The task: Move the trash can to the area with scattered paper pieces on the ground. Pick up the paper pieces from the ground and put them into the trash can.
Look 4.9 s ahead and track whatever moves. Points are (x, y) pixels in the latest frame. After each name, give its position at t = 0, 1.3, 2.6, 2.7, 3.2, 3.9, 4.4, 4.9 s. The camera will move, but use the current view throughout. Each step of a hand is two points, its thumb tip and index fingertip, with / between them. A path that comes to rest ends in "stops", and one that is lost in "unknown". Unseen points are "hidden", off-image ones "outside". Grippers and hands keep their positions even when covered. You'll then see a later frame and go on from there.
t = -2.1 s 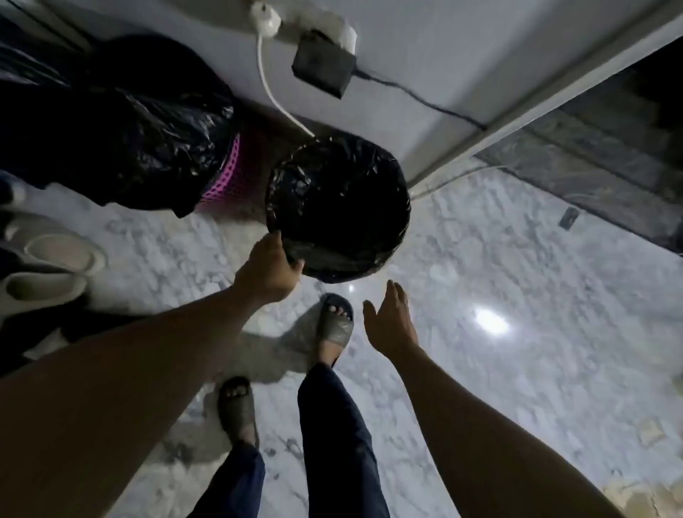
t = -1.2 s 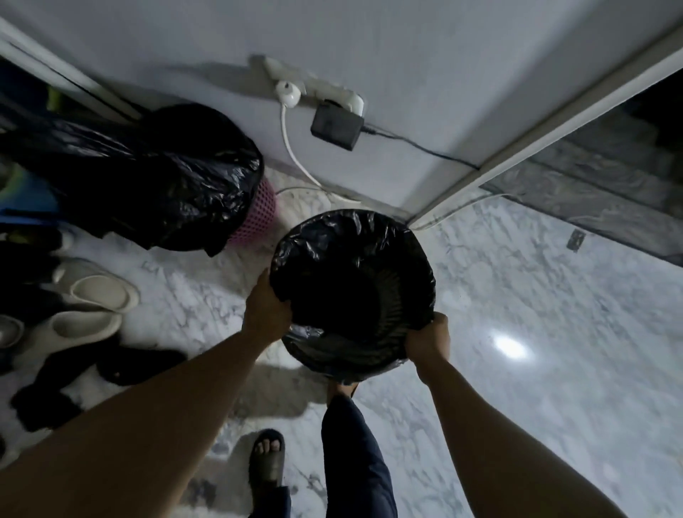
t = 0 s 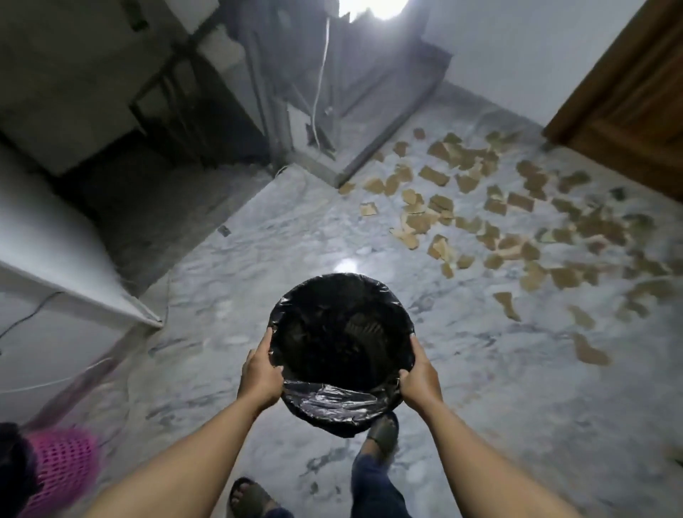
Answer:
black mesh trash can with liner: (341, 352) (521, 149) (488, 171) (487, 171) (478, 186) stops
stack of brown and cream paper scraps: hidden hidden (448, 237) (448, 237) (445, 239) (449, 230) (442, 226) (440, 225)
left hand: (281, 367)/(271, 325) (482, 135)/(491, 118) (472, 161)/(470, 154) (470, 160)/(462, 158) (428, 234)/(430, 221) (434, 222)/(428, 221) (418, 210)/(419, 212) (413, 215)/(411, 218)
right hand: (405, 373)/(411, 337) (544, 198)/(562, 181) (514, 178)/(519, 180) (518, 182)/(519, 188) (440, 241)/(452, 243) (447, 235)/(451, 237) (436, 228)/(446, 232) (432, 226)/(441, 227)

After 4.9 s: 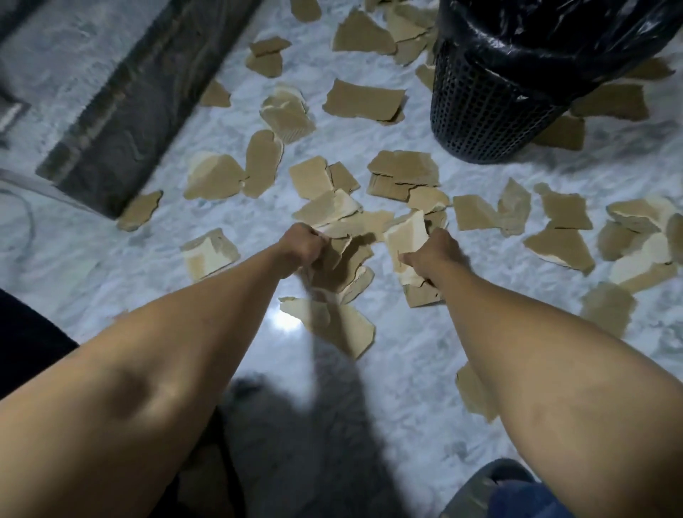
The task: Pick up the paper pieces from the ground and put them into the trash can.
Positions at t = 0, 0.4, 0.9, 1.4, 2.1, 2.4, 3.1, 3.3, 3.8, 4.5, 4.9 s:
bunch of brown paper scraps: (336, 264) (346, 266) (331, 255) (339, 262) (363, 299) (371, 304) (381, 275) (391, 259) (390, 284) (244, 260) (253, 255)
stack of brown and cream paper scraps: (414, 256) (430, 263) (398, 280) (353, 320) (434, 374) (427, 333) (520, 332) (511, 335) (483, 313) (302, 228) (294, 211)
left hand: (326, 240)/(323, 249) (356, 265)/(320, 240) (336, 237)/(325, 240) (346, 255)/(332, 251) (368, 303)/(353, 270) (375, 300)/(351, 276) (381, 264)/(362, 227) (392, 247)/(376, 226) (391, 278)/(376, 245) (242, 253)/(212, 245) (255, 247)/(233, 244)
right hand: (393, 256)/(421, 245) (418, 261)/(444, 237) (378, 282)/(403, 272) (360, 352)/(367, 316) (440, 397)/(465, 375) (419, 353)/(442, 326) (487, 325)/(509, 327) (483, 324)/(522, 339) (459, 312)/(491, 309) (311, 256)/(318, 227) (316, 236)/(325, 204)

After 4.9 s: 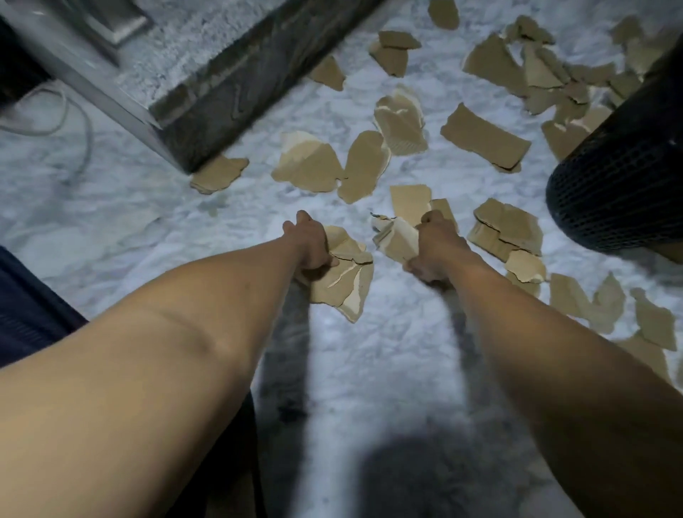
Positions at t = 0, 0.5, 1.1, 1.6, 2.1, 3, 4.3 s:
bunch of brown paper scraps: (341, 272) (357, 281) (369, 291) (357, 266) (320, 202) (319, 229) (273, 229)
stack of brown and cream paper scraps: (403, 241) (422, 250) (417, 221) (408, 245) (391, 247) (393, 243) (337, 191)
left hand: (337, 258)/(310, 245) (355, 269)/(336, 263) (368, 281)/(352, 278) (352, 256)/(334, 252) (312, 185)/(308, 129) (313, 212)/(274, 168) (274, 218)/(256, 185)
right hand: (407, 270)/(421, 236) (402, 263)/(426, 243) (402, 214)/(435, 201) (387, 250)/(415, 229) (370, 246)/(404, 232) (370, 240)/(401, 229) (315, 186)/(358, 176)

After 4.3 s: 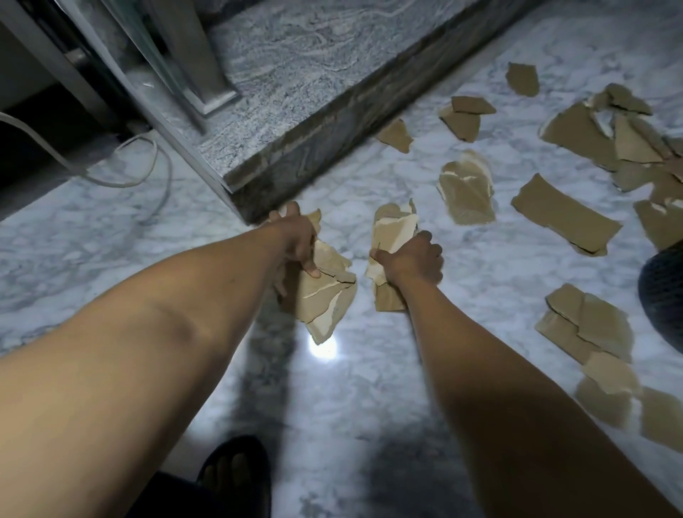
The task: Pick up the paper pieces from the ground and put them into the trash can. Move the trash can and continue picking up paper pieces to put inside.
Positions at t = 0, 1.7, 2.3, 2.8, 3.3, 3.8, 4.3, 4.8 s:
black mesh trash can with liner: (666, 294) (666, 294) outside outside outside outside outside outside
bunch of brown paper scraps: (320, 288) hidden hidden (670, 41) (670, 41) hidden hidden hidden
stack of brown and cream paper scraps: (392, 256) hidden hidden outside outside hidden hidden hidden
bunch of torn cardboard pieces: (573, 334) (573, 334) (573, 334) (573, 334) (573, 334) (573, 334) (573, 334) (556, 335)
stack of tan cardboard pieces: (594, 317) (594, 317) (594, 317) (594, 317) (594, 317) (594, 317) (594, 317) (605, 332)
left hand: (323, 280)/(310, 241) outside unknown
right hand: (369, 250)/(415, 242) outside outside outside outside outside outside (590, 332)/(625, 299)

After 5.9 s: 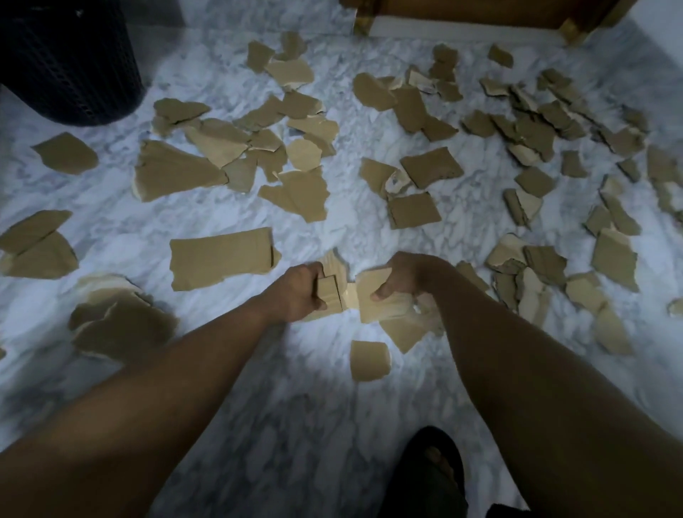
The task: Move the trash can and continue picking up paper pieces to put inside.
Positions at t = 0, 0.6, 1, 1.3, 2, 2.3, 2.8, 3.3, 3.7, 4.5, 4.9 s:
bunch of torn cardboard pieces: (329, 290) (354, 380) (352, 350) (349, 348) (260, 256) (259, 265) (307, 286) (317, 290) (334, 298) (318, 285) (135, 302)
stack of tan cardboard pieces: (382, 296) (397, 330) (402, 293) (399, 304) (386, 271) (441, 275) (397, 277) (464, 308) (464, 302) (409, 282) (255, 248)
left hand: (321, 307)/(322, 288) (366, 365)/(367, 341) (346, 353)/(345, 322) (348, 331)/(342, 315) (261, 261)/(246, 232) (267, 268)/(255, 248) (324, 281)/(322, 266) (337, 285)/(332, 269) (360, 284)/(348, 263) (340, 270)/(326, 239) (152, 276)/(128, 265)
right hand: (372, 301)/(385, 284) (394, 340)/(402, 307) (397, 292)/(406, 280) (392, 308)/(411, 291) (383, 275)/(390, 266) (442, 273)/(464, 278) (392, 281)/(415, 271) (467, 303)/(462, 308) (474, 298)/(479, 311) (410, 287)/(427, 276) (251, 254)/(267, 228)

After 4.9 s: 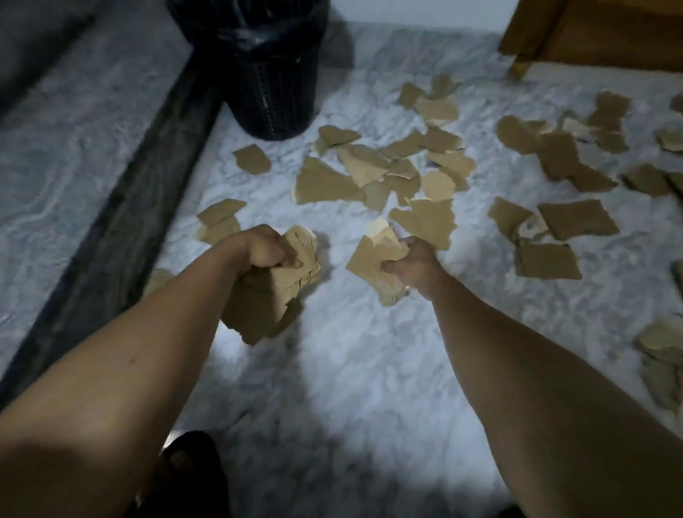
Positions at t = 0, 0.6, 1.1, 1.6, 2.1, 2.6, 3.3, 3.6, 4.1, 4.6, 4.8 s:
bunch of torn cardboard pieces: (277, 283) (279, 312) (282, 304) (203, 299) (202, 303) (221, 293) (249, 275) (253, 267) stops
stack of tan cardboard pieces: (380, 262) (373, 288) (367, 281) (305, 270) (273, 291) (277, 299) (321, 282) stops
left hand: (303, 265)/(284, 251) (287, 329)/(273, 276) (289, 321)/(280, 280) (214, 302)/(207, 295) (218, 290)/(188, 284) (230, 294)/(191, 259) (252, 285)/(234, 249) (247, 277)/(253, 251) (253, 280)/(250, 240) (260, 283)/(248, 245) (262, 282)/(244, 243)
right hand: (376, 265)/(394, 246) (372, 290)/(384, 282) (367, 283)/(376, 276) (308, 263)/(312, 262) (269, 293)/(294, 277) (272, 304)/(296, 282) (310, 284)/(338, 277) (314, 285)/(329, 280) stops

